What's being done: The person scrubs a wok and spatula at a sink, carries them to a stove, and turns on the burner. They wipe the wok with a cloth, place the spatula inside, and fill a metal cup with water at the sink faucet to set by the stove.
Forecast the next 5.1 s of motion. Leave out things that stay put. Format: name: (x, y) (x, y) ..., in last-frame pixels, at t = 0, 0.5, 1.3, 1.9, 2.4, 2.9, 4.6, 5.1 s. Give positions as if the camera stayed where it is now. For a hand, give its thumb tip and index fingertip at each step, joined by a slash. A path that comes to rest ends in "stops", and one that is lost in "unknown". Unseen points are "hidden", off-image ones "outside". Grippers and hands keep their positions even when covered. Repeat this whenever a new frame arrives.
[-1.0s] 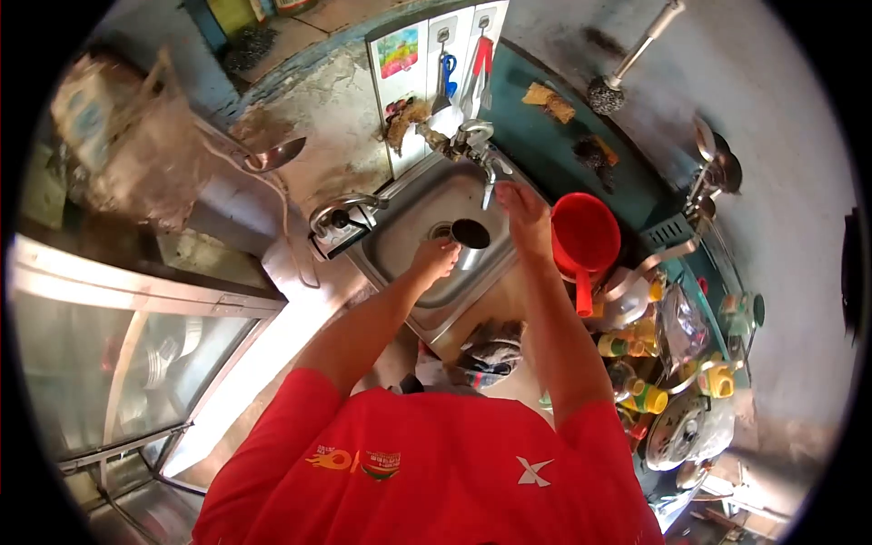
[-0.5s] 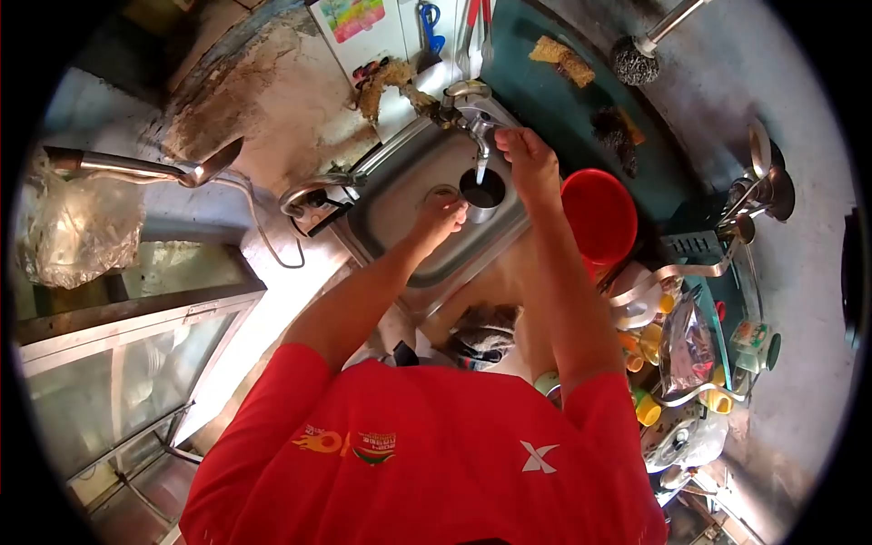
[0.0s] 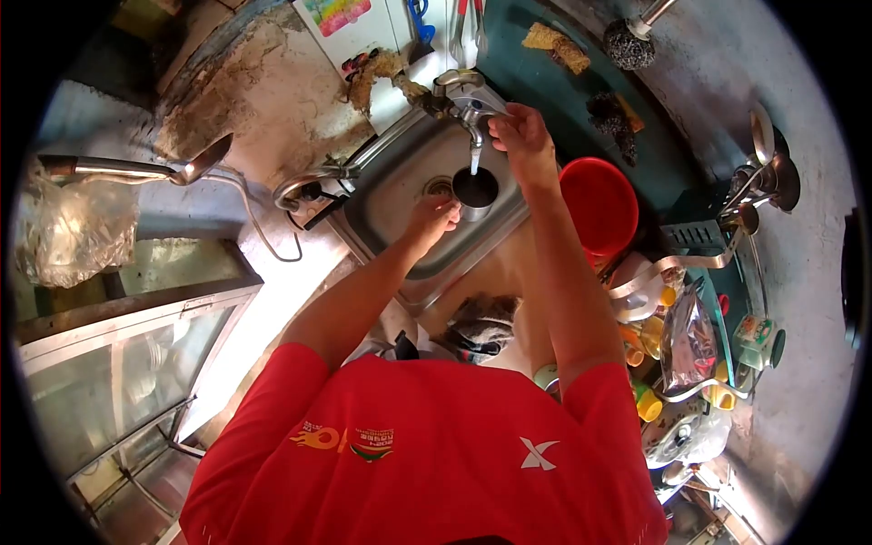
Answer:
metal cup: (474, 192) (469, 195) (465, 205) (469, 347) (456, 512) outside outside outside
chrome faucet lever: (485, 104) (484, 105) (485, 124) (480, 135) (480, 135) (480, 135) hidden hidden
left hand: (458, 201)/(458, 208) (453, 204)/(455, 212) (447, 217)/(448, 222) (438, 344)/(434, 345) (442, 506)/(438, 505) outside outside outside
right hand: (500, 121)/(507, 106) (495, 128)/(500, 110) (489, 164)/(498, 136) (469, 448)/(473, 435) (415, 513)/(417, 506) outside outside outside

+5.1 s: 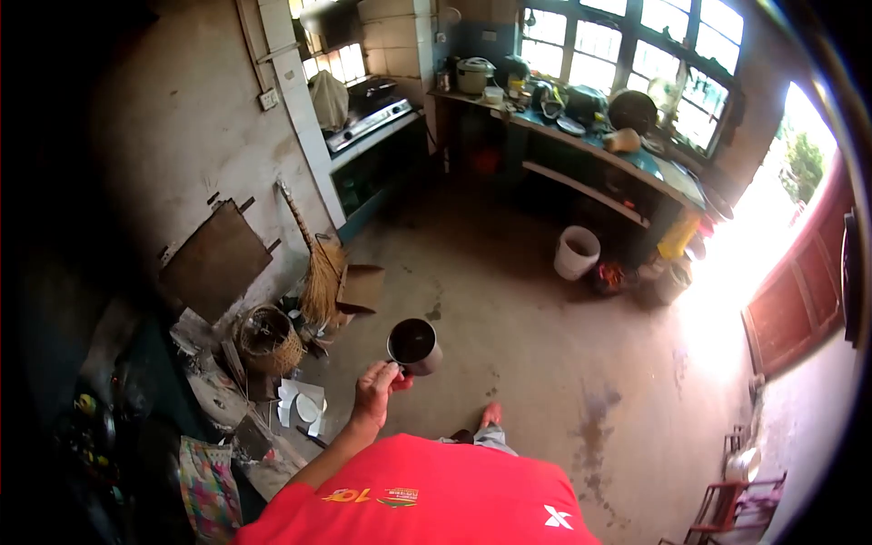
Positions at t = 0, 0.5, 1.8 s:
metal cup: (414, 346) (409, 215) (358, 122)
left hand: (394, 366)/(398, 373) (396, 229)/(400, 235) (356, 126)/(359, 128)
right hand: (530, 484)/(528, 482) (568, 302)/(566, 302) (463, 134)/(462, 137)

